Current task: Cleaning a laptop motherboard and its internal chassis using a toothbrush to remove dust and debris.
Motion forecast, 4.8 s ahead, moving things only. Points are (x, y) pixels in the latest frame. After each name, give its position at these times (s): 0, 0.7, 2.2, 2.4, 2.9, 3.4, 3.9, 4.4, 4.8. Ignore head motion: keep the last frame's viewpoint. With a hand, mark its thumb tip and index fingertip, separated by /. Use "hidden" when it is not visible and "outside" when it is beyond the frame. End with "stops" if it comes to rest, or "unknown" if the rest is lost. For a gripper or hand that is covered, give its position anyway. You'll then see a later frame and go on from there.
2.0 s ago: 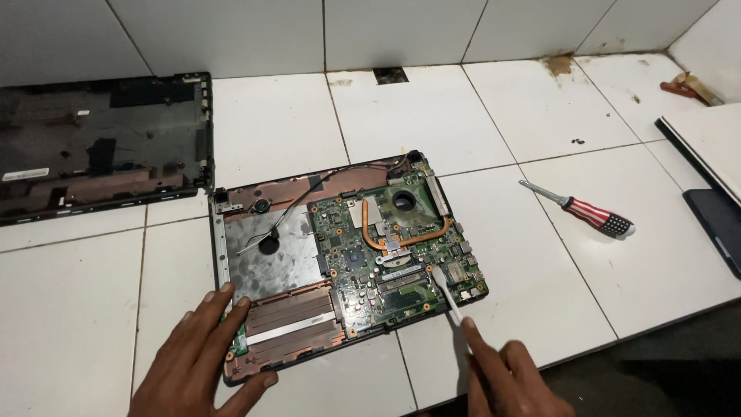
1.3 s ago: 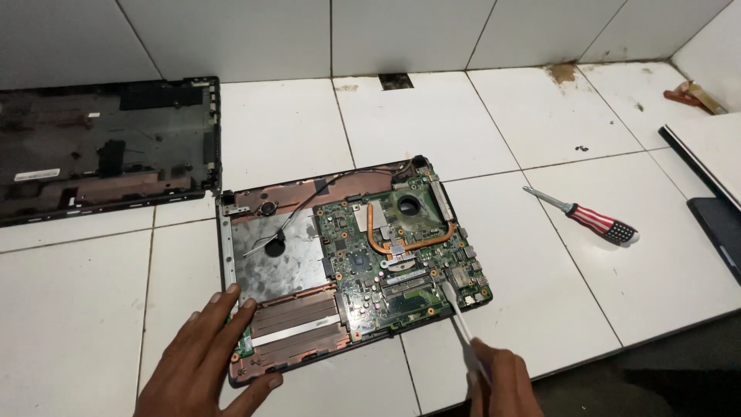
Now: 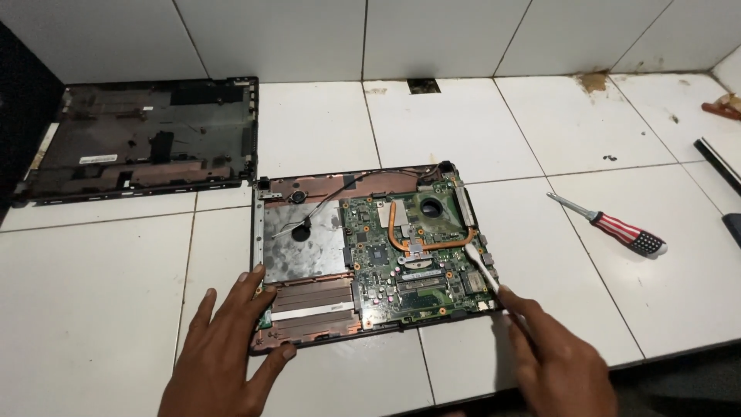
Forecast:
white and purple toothbrush: (493, 284) (473, 260) (511, 324) (500, 320) (470, 329) (436, 333) (389, 344) (345, 354) (315, 362)
left hand: (286, 347)/(272, 297) (288, 346)/(269, 294) (285, 349)/(268, 296) (285, 349)/(268, 296) (290, 352)/(271, 295) (290, 349)/(270, 293) (293, 354)/(272, 295) (273, 359)/(264, 297) (266, 362)/(262, 295)
right hand: (516, 336)/(502, 296) (497, 267)/(497, 265) (531, 334)/(539, 329) (522, 336)/(529, 330) (490, 345)/(499, 335) (451, 349)/(460, 341) (412, 354)/(420, 350) (363, 360)/(368, 360) (348, 390)/(337, 366)

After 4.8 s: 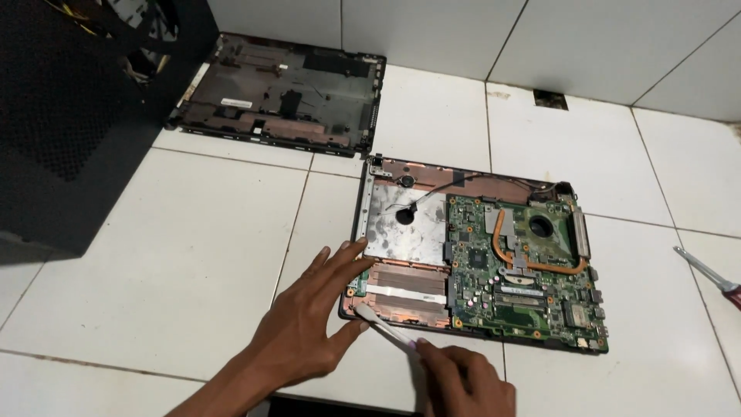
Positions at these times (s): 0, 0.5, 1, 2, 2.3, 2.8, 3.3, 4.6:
white and purple toothbrush: (396, 336) (383, 294) (363, 316) (472, 312) (469, 261) (548, 355) (473, 387) (442, 372)
open laptop chassis with motherboard: (472, 256) (472, 256) (472, 256) (472, 256) (472, 256) (489, 278) (503, 300) (494, 242)
left hand: (359, 322)/(370, 259) (362, 326)/(361, 244) (362, 323)/(357, 238) (362, 319)/(375, 258) (362, 320)/(374, 261) (403, 368)/(410, 346) (395, 319)/(396, 298) (417, 357)/(422, 331)
right hand: (422, 372)/(417, 347) (388, 356)/(393, 321) (377, 368)/(378, 333) (478, 369)/(476, 331) (467, 319)/(472, 287) (550, 400)/(554, 372) (503, 414)/(503, 391) (471, 412)/(471, 390)

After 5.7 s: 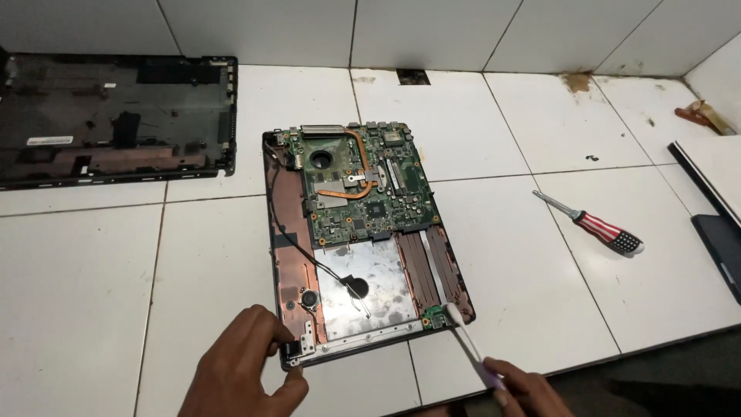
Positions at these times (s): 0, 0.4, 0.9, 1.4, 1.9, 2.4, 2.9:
white and purple toothbrush: (475, 353) (470, 349) (449, 257) (411, 216) (357, 213) (359, 223) (366, 224)
open laptop chassis with motherboard: (361, 237) (357, 235) (357, 243) (360, 243) (359, 243) (350, 248) (350, 248)
left hand: (288, 376)/(287, 356) (283, 377)/(280, 356) (259, 366)/(268, 362) (261, 363)/(270, 360) (265, 360)/(268, 357) (309, 309)/(314, 302) (272, 336)/(277, 329)
right hand: (504, 386)/(491, 357) (484, 375)/(483, 381) (490, 299)/(467, 272) (451, 226)/(428, 215) (405, 218)/(377, 208) (407, 232)/(382, 222) (406, 229)/(394, 220)

